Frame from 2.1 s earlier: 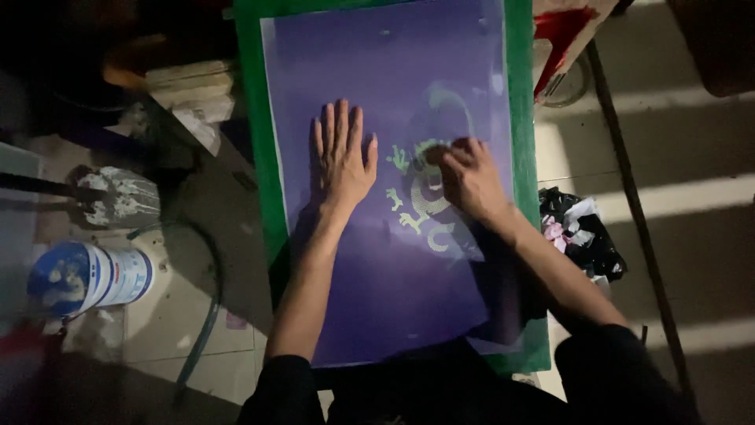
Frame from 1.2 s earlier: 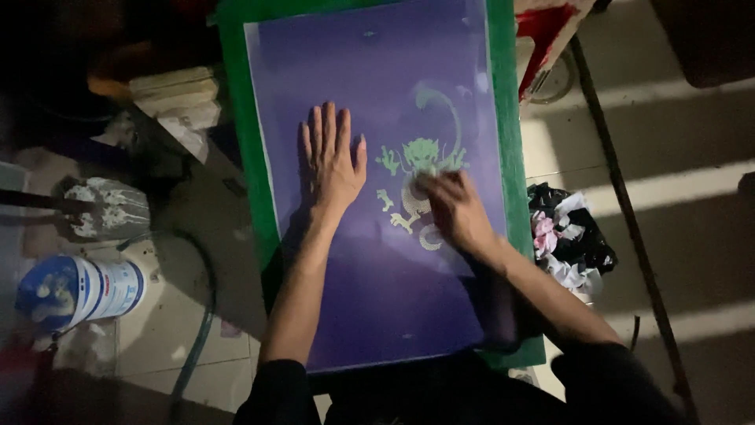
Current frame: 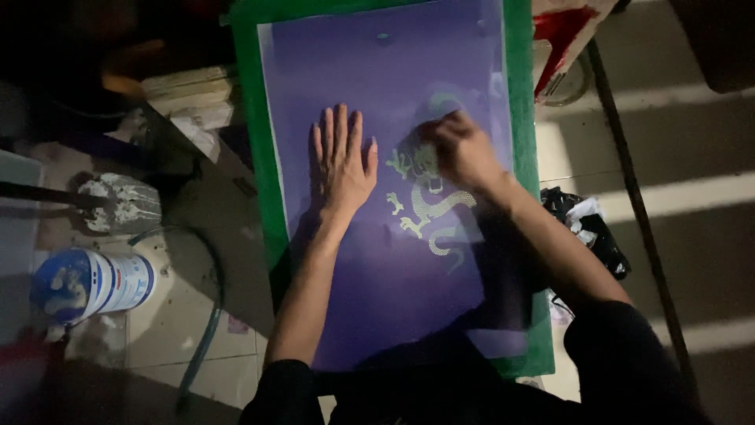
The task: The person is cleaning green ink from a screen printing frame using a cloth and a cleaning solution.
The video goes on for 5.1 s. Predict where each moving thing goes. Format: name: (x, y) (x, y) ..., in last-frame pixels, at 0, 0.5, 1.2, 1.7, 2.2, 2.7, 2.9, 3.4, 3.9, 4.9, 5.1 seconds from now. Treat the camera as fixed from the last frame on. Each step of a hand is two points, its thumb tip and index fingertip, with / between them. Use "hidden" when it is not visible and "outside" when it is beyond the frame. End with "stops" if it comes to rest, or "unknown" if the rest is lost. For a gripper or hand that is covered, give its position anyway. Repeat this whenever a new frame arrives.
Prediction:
green-stained white cloth: (432, 130) (443, 105) (436, 210) (443, 261) (476, 247) (472, 261) (452, 262) (451, 205) (412, 244) (437, 166) (417, 168)
right hand: (435, 134)/(431, 134) (445, 128)/(443, 102) (455, 237)/(444, 222) (468, 276)/(453, 262) (488, 276)/(480, 255) (473, 287)/(473, 260) (473, 289)/(463, 269) (446, 239)/(439, 212) (424, 262)/(410, 248) (442, 171)/(430, 161) (437, 169)/(446, 167)

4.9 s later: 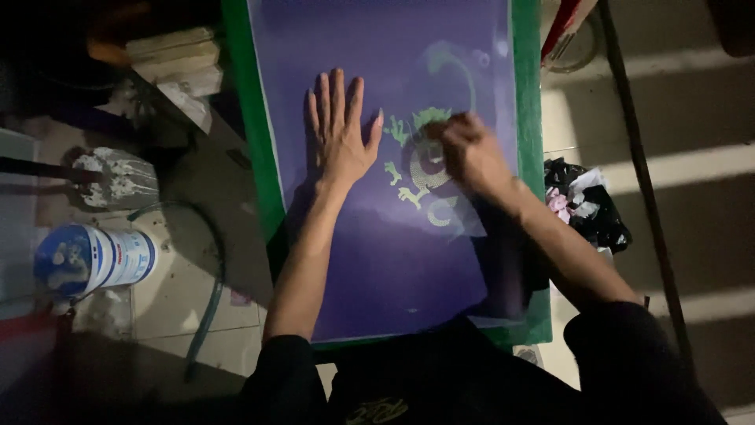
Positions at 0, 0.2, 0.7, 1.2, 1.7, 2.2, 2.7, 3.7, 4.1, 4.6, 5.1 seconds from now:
green-stained white cloth: (434, 131) (413, 136) (397, 106) (397, 128) (468, 99) (468, 86) (420, 91) (410, 106) stops
left hand: (379, 116)/(358, 76) (376, 114)/(359, 76) (365, 116)/(358, 80) (357, 115)/(360, 83) (359, 114)/(361, 83) (390, 128)/(384, 93) (398, 146)/(397, 121) (393, 149)/(390, 123) (392, 149)/(387, 125) (392, 145)/(383, 126) (391, 142)/(381, 122)
right hand: (439, 137)/(426, 126) (434, 135)/(444, 134) (401, 129)/(389, 116) (402, 134)/(393, 132) (472, 137)/(463, 109) (468, 102)/(468, 81) (423, 112)/(427, 96) outside outside outside outside

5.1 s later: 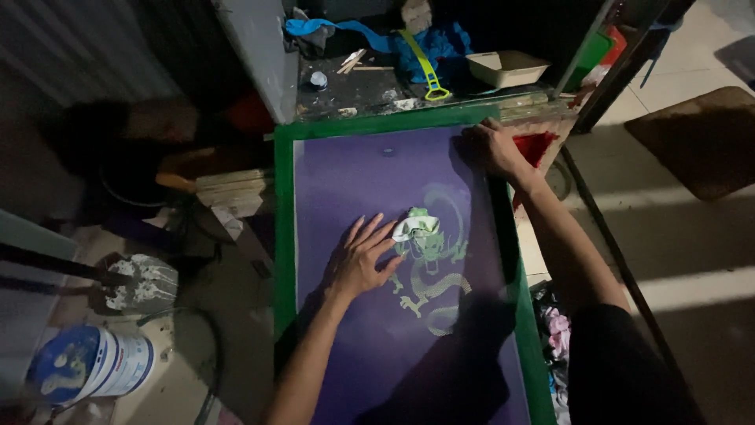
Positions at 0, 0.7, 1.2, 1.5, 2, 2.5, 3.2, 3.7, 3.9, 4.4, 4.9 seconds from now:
small piece of clear tape: hidden (487, 126) (502, 135) (522, 134) (549, 188) (551, 205) (557, 213) (563, 205) (556, 216) (564, 204) hidden
right hand: (475, 147)/(470, 139) (479, 149)/(490, 154) (510, 132)/(509, 131) (525, 131)/(534, 133) (555, 190)/(557, 187) (547, 205)/(556, 205) (549, 219)/(566, 202) (560, 201)/(562, 212) (555, 210)/(562, 223) (564, 208)/(566, 221) (571, 224)/(582, 226)

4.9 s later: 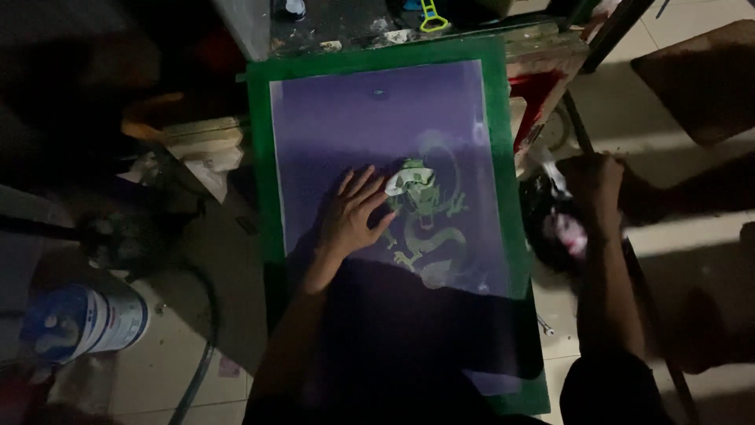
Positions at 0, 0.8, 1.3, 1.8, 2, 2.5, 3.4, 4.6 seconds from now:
small piece of clear tape with green smudge: (379, 92) hidden hidden hidden hidden hidden hidden (371, 76)
right hand: (571, 167)/(581, 170) (389, 101)/(382, 81) (360, 102)/(369, 67) (359, 103)/(369, 68) (360, 105)/(370, 61) (375, 75)/(365, 70) (392, 101)/(378, 59) (372, 87)/(370, 69)

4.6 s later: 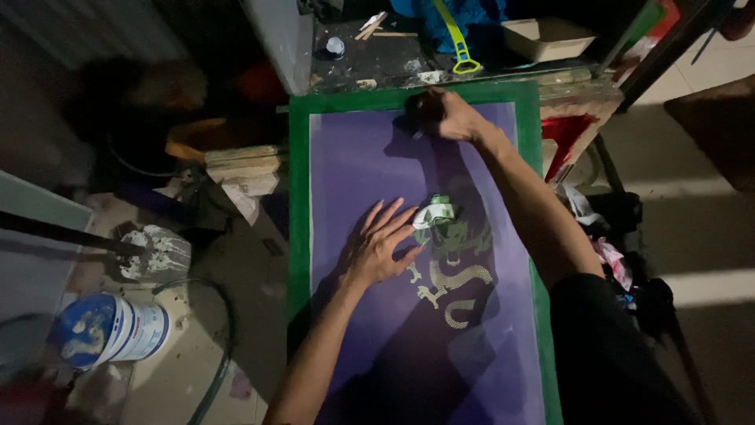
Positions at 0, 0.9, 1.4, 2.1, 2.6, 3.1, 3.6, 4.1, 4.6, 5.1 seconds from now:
green-stained white cloth: (434, 214) (434, 214) (434, 214) (434, 214) (434, 214) (436, 216) (502, 118) (525, 116) (545, 103) (497, 122)
small piece of clear tape with green smudge: (419, 119) (559, 117) (598, 247) (596, 238) (597, 235) hidden hidden hidden hidden hidden
right hand: (418, 129)/(416, 111) (568, 108)/(569, 112) (609, 248)/(609, 244) (601, 242)/(607, 241) (598, 246)/(610, 223) (439, 241)/(430, 226) (504, 129)/(497, 121) (506, 137)/(500, 128) (549, 116)/(551, 89) (491, 131)/(483, 122)

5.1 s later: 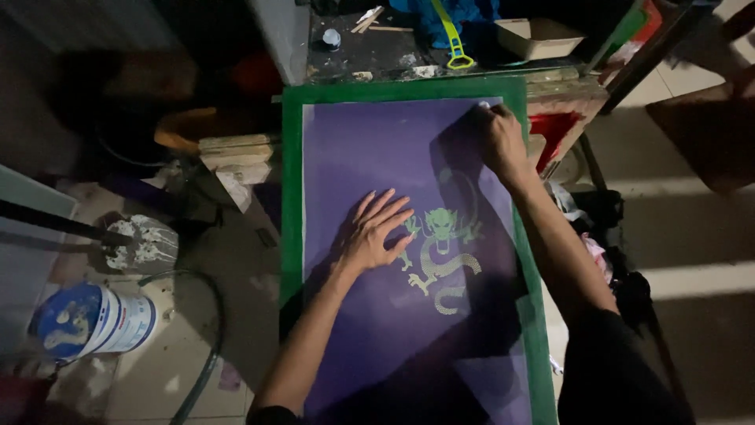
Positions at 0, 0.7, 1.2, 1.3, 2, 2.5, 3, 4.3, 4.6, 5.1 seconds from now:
green-stained white cloth: (485, 110) (415, 122) (420, 104) (405, 113) (419, 109) (429, 108) (433, 208) (459, 317) (484, 316) (453, 266)
left hand: (409, 237)/(415, 212) (410, 239)/(416, 211) (416, 234)/(418, 207) (416, 228)/(414, 198) (409, 212)/(392, 179) (405, 211)/(393, 181) (398, 205)/(392, 181) (404, 215)/(394, 189) stops
right hand: (479, 118)/(472, 110) (426, 124)/(416, 124) (423, 114)/(416, 104) (415, 117)/(406, 110) (415, 122)/(408, 110) (428, 120)/(424, 115) (439, 225)/(433, 210) (472, 340)/(465, 334) (494, 351)/(486, 321) (466, 287)/(455, 266)

